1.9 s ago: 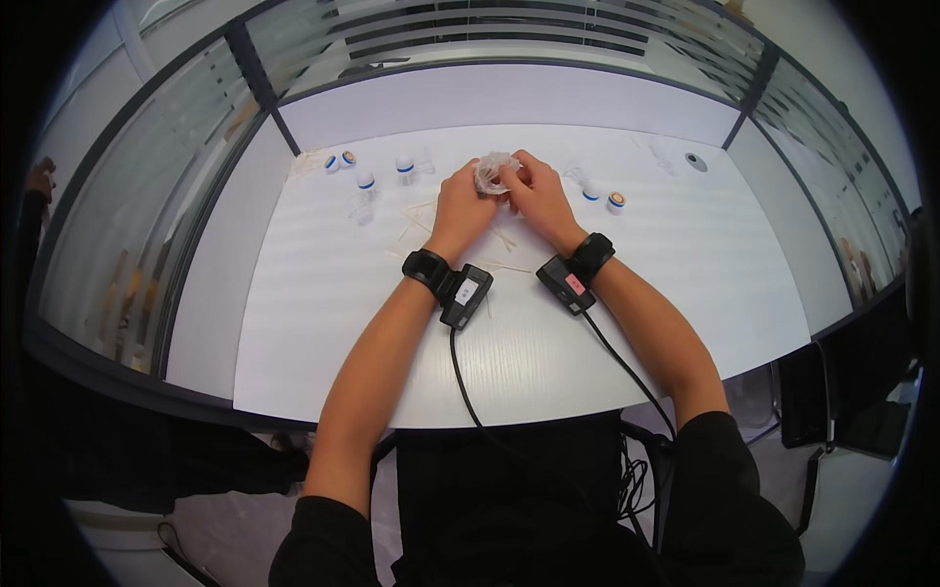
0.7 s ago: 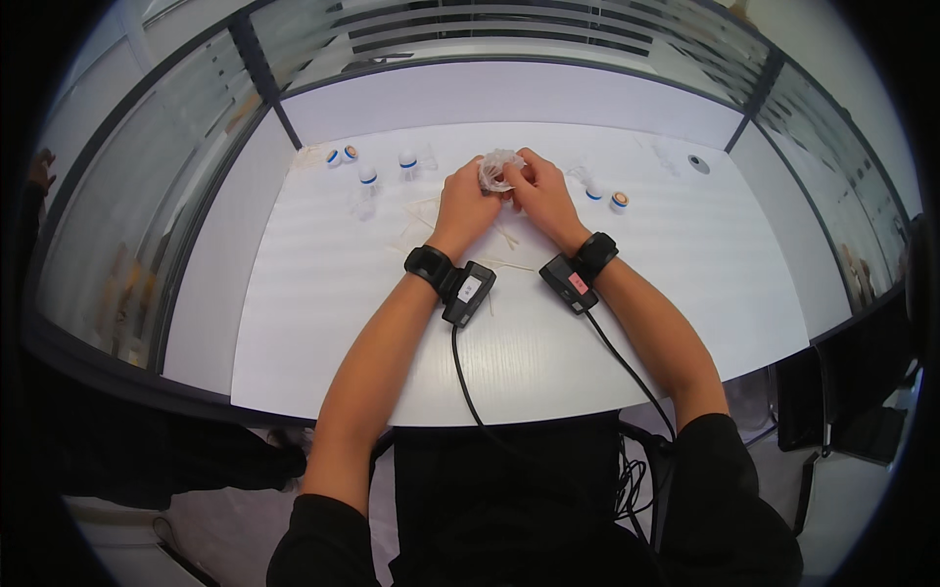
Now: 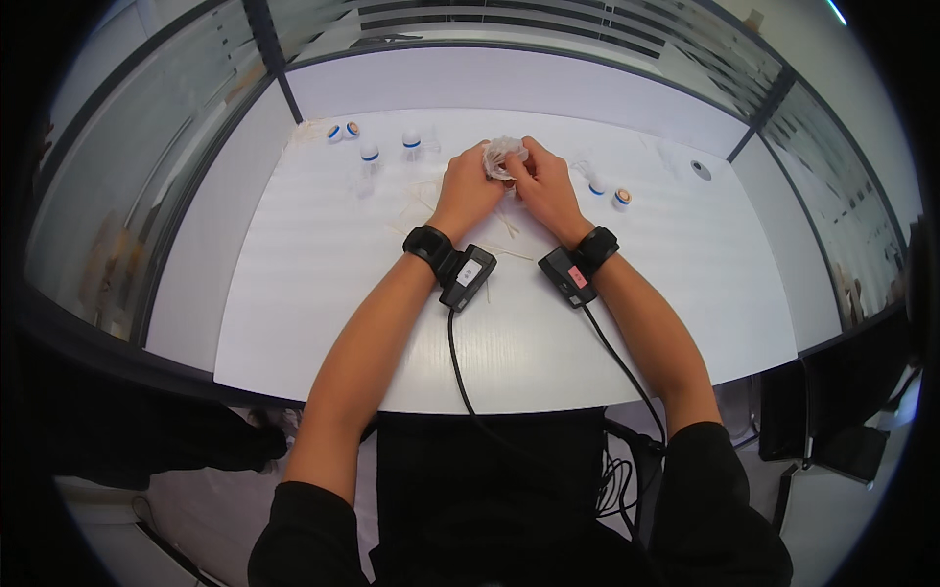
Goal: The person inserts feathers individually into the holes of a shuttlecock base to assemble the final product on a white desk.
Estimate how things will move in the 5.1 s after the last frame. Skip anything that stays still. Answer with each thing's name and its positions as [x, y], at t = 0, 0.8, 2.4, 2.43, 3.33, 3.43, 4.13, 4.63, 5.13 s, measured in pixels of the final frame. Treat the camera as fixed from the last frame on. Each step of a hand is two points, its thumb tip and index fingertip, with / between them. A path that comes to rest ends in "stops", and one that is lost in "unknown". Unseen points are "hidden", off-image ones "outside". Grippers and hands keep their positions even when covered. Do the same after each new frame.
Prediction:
partly assembled white shuttlecock: [504, 158] [505, 143] [402, 149] [406, 148] [412, 146] [406, 148] [437, 171] [448, 173] [452, 181]
left hand: [505, 172]/[506, 155] [514, 170]/[508, 151] [433, 154]/[424, 156] [437, 157]/[426, 158] [452, 146]/[448, 147] [451, 148]/[446, 150] [466, 176]/[452, 176] [472, 183]/[459, 178] [469, 198]/[453, 183]
right hand: [509, 155]/[512, 164] [526, 143]/[529, 160] [505, 209]/[518, 182] [503, 210]/[516, 183] [483, 201]/[488, 189] [480, 206]/[489, 189] [499, 182]/[506, 185] [502, 177]/[506, 186] [499, 182]/[505, 194]

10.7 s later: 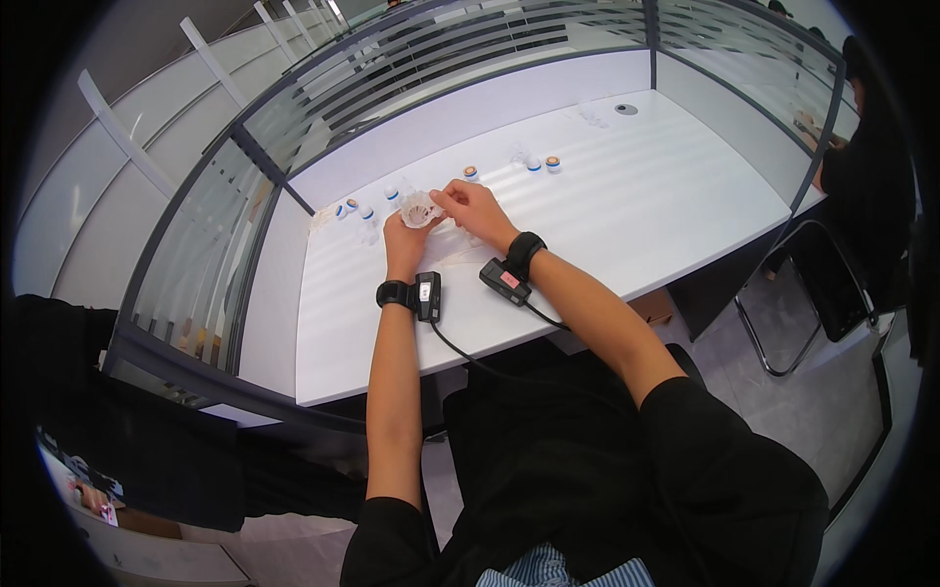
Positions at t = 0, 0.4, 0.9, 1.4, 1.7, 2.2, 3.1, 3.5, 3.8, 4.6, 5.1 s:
partly assembled white shuttlecock: [419, 210] [417, 204] [411, 206] [417, 211] [421, 205] [426, 191] [432, 195] [432, 192] [426, 190] [421, 183] [416, 184]
right hand: [432, 195]/[442, 207] [432, 189]/[432, 212] [431, 190]/[418, 208] [430, 195]/[426, 210] [432, 191]/[427, 208] [447, 174]/[430, 190] [451, 172]/[427, 191] [447, 177]/[423, 194] [447, 176]/[424, 195] [440, 188]/[427, 199] [432, 223]/[428, 199]

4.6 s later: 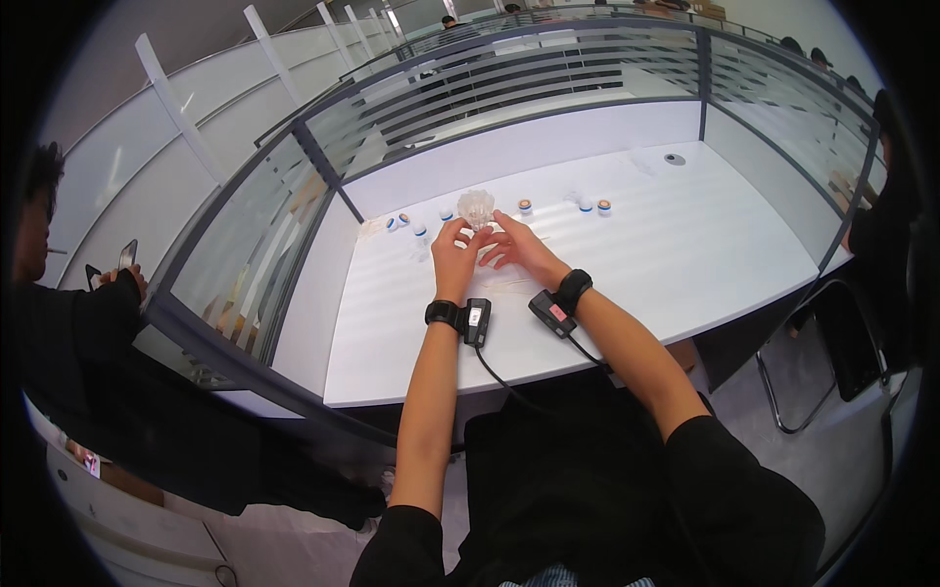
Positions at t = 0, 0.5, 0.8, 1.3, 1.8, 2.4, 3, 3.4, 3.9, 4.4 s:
partly assembled white shuttlecock: [476, 210] [471, 210] [476, 209] [475, 208] [473, 209] [472, 209] [485, 210] [459, 214] stops
left hand: [488, 232]/[478, 224] [491, 226]/[479, 228] [490, 226]/[480, 224] [488, 225]/[481, 225] [486, 225]/[478, 227] [483, 223]/[479, 233] [488, 229]/[486, 226] [471, 223]/[460, 222] [463, 223]/[455, 230] [470, 227]/[460, 228]
right hand: [495, 217]/[479, 226] [483, 250]/[480, 226] [485, 248]/[481, 232] [484, 249]/[481, 233] [485, 246]/[480, 232] [484, 239]/[480, 233] [487, 240]/[484, 238] [495, 239]/[497, 226] [490, 266]/[498, 252] [495, 238]/[502, 237]

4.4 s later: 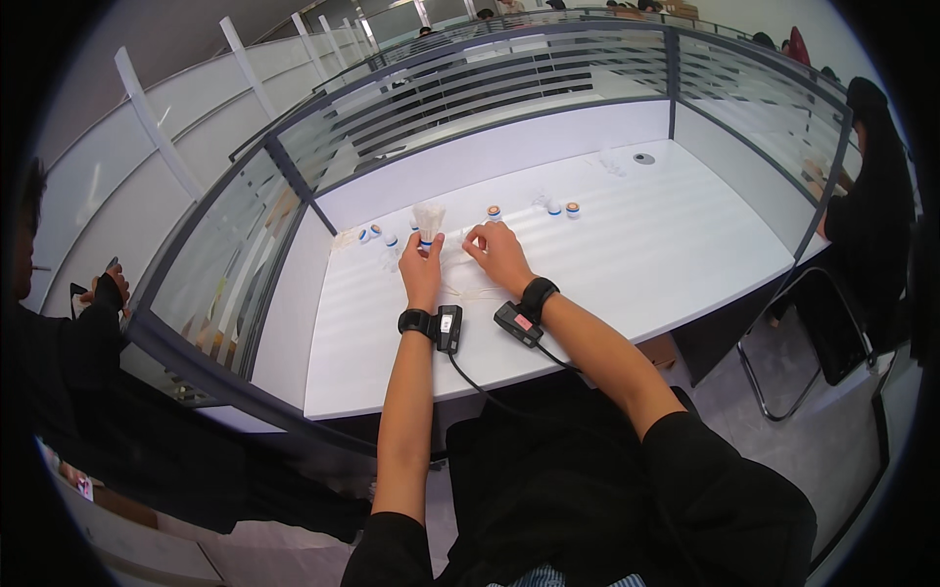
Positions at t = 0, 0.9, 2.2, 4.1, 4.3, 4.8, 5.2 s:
white feather: [468, 244] [455, 233] [457, 236] [456, 244] [446, 250] stops
left hand: [440, 235]/[431, 237] [446, 239]/[439, 242] [441, 238]/[429, 240] [437, 232]/[426, 231] [429, 228]/[423, 234] [404, 229]/[407, 230] [401, 231]/[407, 227]
right hand: [464, 245]/[472, 244] [454, 241]/[464, 242] [462, 235]/[460, 225] [452, 257]/[460, 259] [452, 256]/[459, 259] [449, 255]/[457, 258] [448, 257]/[460, 266]

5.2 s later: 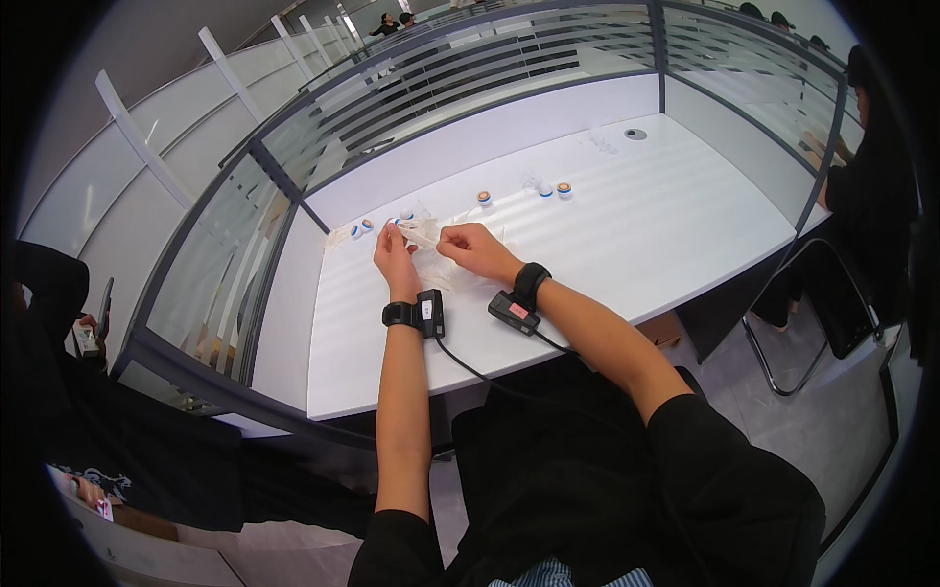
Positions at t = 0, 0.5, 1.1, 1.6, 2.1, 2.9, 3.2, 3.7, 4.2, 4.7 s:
left hand: [389, 224]/[396, 220] [392, 224]/[401, 217] [401, 221]/[410, 212] [402, 221]/[412, 212] [408, 218]/[416, 212] [402, 219]/[412, 213] [404, 220]/[414, 214] [407, 218]/[413, 213] stops

